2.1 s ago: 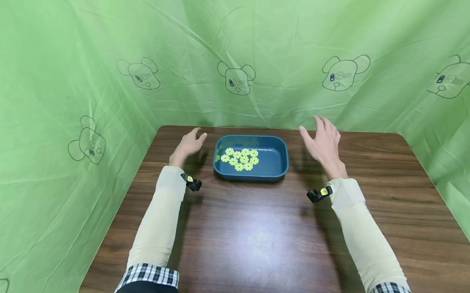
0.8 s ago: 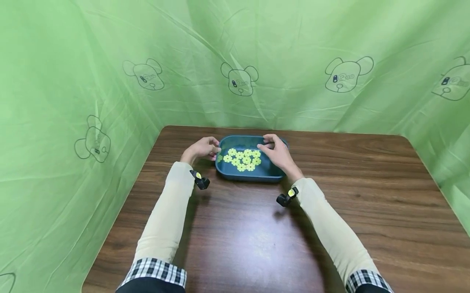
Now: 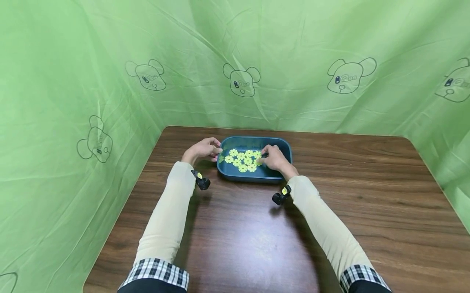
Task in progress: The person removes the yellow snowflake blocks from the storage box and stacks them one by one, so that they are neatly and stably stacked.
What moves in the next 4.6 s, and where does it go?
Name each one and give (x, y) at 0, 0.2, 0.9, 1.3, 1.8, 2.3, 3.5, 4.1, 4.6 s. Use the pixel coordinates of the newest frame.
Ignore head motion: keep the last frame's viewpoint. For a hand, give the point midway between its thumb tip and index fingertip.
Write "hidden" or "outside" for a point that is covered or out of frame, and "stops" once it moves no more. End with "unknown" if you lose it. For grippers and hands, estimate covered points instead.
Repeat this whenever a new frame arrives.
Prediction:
yellow snowflake block: (258, 162) (257, 162) (256, 157) (257, 146) (275, 136) (295, 138) (311, 159) stops
right hand: (259, 157) (259, 161) (258, 157) (260, 145) (279, 134) (300, 137) (317, 159) (320, 158) (320, 148)

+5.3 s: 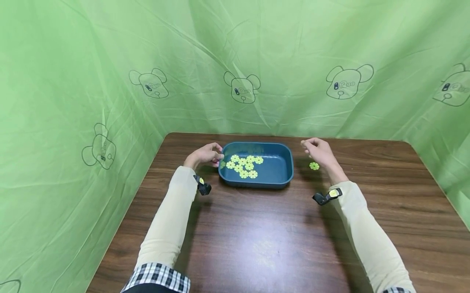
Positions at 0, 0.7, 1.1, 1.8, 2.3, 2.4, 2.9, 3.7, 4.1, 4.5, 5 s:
yellow snowflake block: (258, 160) (258, 160) (258, 160) (258, 160) (259, 160) (259, 160) (260, 163) (261, 163) (258, 162) (261, 155) (271, 145)
right hand: (302, 142) (277, 141) (266, 146) (260, 154) (257, 157) (257, 158) (262, 166) (262, 164) (262, 161) (264, 154) (274, 143)

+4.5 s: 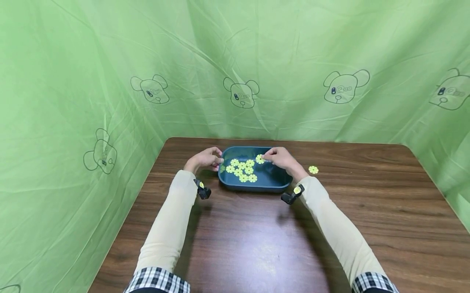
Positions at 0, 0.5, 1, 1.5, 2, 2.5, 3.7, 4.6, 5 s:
yellow snowflake block: (260, 159) (270, 149) (287, 146) (300, 152) (309, 159) (315, 168) stops
right hand: (263, 158) (273, 147) (290, 144) (304, 151) (313, 158) (319, 167) stops

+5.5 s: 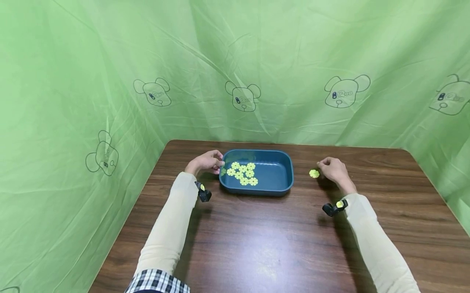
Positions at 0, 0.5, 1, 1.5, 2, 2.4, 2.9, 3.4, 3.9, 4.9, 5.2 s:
yellow snowflake block: (253, 181) (253, 181) (253, 181) (253, 181) (253, 181) (254, 183) (253, 180) (252, 177) (255, 169) (278, 157) (285, 156)
right hand: (320, 164) (305, 152) (283, 152) (265, 160) (255, 175) (254, 181) (255, 183) (255, 176) (259, 169) (282, 156) (289, 155)

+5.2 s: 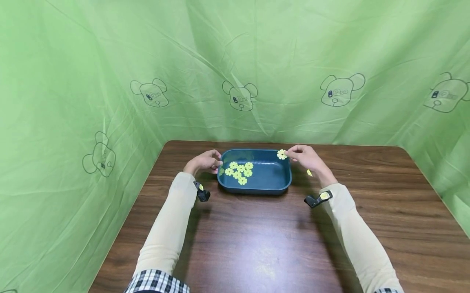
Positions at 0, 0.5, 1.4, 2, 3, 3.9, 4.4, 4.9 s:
yellow snowflake block: (282, 154) (295, 156) (313, 167) (312, 171) stops
right hand: (286, 153) (300, 155) (317, 166) (318, 171) (321, 166) (303, 154) (287, 154) (269, 158)

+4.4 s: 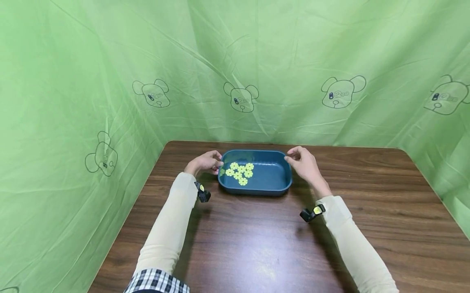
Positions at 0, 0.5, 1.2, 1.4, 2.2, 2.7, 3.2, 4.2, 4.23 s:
yellow snowflake block: (243, 181) (243, 181) (243, 181) (243, 181) (243, 181) (243, 182) (244, 178) (263, 163) (264, 162)
right hand: (287, 156) (270, 160) (252, 168) (249, 170) (243, 182) (244, 183) (245, 177) (267, 162) (268, 162)

